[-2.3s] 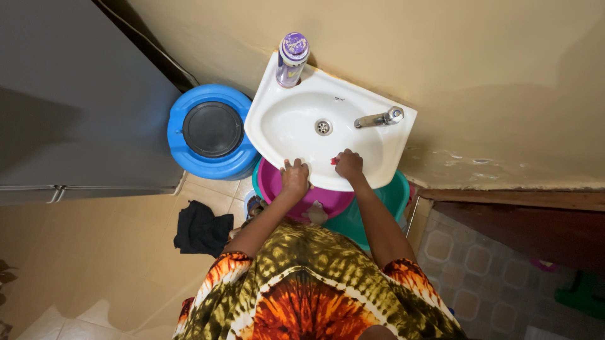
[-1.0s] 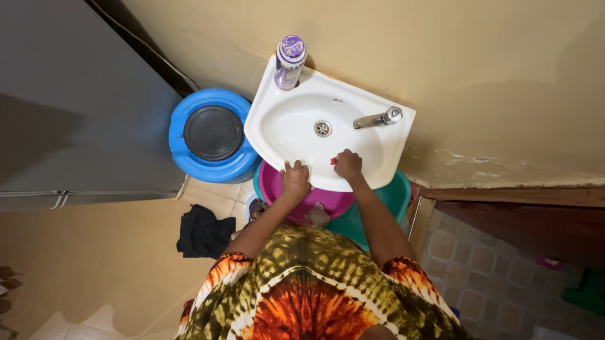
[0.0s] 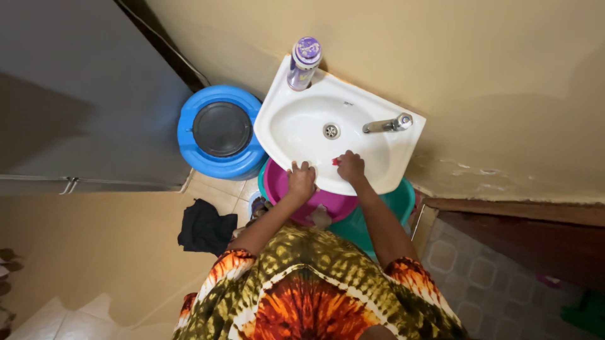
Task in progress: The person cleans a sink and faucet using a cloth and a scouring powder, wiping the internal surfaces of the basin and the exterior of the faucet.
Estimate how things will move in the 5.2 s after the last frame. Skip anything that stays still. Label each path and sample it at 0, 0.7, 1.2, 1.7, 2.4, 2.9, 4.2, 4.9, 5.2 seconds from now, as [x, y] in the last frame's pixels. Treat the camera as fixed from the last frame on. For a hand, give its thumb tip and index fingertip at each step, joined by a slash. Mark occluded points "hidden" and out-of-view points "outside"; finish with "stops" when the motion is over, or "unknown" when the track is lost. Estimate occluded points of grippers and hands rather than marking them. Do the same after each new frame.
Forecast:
small red scrubber: [336, 161] [348, 162] [345, 164] [348, 162] [338, 161] [341, 167] [339, 168] stops
right hand: [338, 163]/[337, 161] [346, 160]/[350, 161] [345, 163]/[346, 163] [344, 160]/[350, 162] [339, 162]/[340, 160] [341, 165]/[346, 164] [340, 167]/[336, 166] stops

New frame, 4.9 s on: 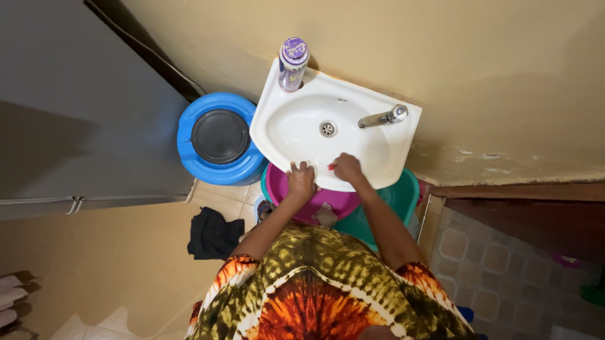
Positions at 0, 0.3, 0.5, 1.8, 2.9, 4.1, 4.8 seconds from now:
small red scrubber: [332, 167] [335, 166] [332, 166] [328, 170] [319, 167] [324, 169] [327, 165]
left hand: [319, 189]/[309, 172] [317, 188]/[309, 172] [318, 187]/[309, 172] [320, 188]/[313, 174] [320, 189]/[313, 169] [315, 180]/[303, 160] [313, 181]/[306, 162]
right hand: [334, 167]/[332, 166] [334, 164]/[333, 164] [335, 165]/[336, 165] [335, 172]/[331, 171] [323, 167]/[320, 167] [321, 170]/[325, 167] [326, 164]/[323, 163]

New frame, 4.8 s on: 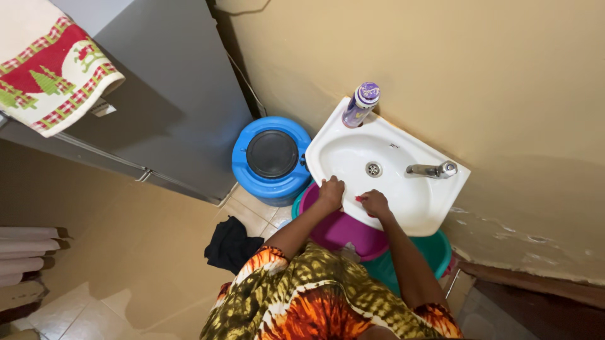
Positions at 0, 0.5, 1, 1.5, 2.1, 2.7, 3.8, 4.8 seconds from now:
small red scrubber: [359, 198] [359, 198] [365, 200] [359, 199] [353, 197] [346, 194] [355, 191] [349, 186]
left hand: [341, 209]/[339, 190] [338, 208]/[335, 190] [338, 210]/[335, 189] [338, 212]/[336, 189] [338, 212]/[334, 190] [340, 211]/[336, 190] [342, 213]/[327, 194] [342, 213]/[325, 189]

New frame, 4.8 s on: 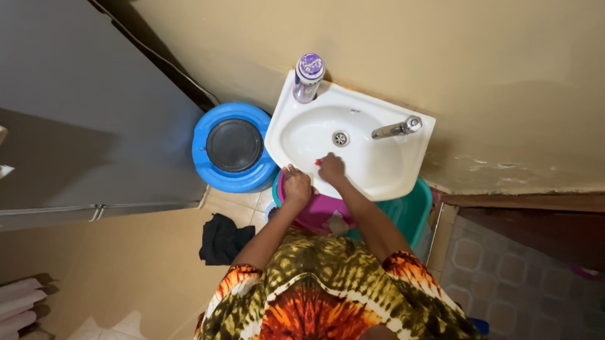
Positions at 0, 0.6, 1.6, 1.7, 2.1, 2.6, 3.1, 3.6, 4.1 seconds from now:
small red scrubber: [319, 162] [347, 159] [332, 174] [346, 171] [325, 177] [320, 176] [316, 177] [316, 177] [324, 178]
right hand: [322, 165]/[321, 163] [348, 162]/[350, 158] [333, 174]/[327, 173] [346, 172]/[344, 173] [328, 175]/[328, 173] [322, 175]/[320, 174] [321, 178]/[319, 175] [323, 178]/[320, 175] [329, 178]/[325, 177]

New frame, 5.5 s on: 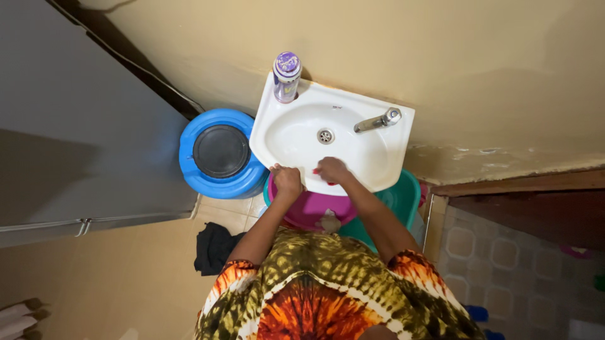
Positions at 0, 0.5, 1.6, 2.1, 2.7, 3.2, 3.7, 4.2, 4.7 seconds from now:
right hand: [315, 172]/[318, 171] [329, 173]/[331, 172] [323, 174]/[319, 171] [323, 177]/[319, 173] [330, 175]/[326, 172] [322, 176]/[318, 174] [320, 174]/[315, 173] [322, 173]/[319, 172] [328, 175]/[323, 172]

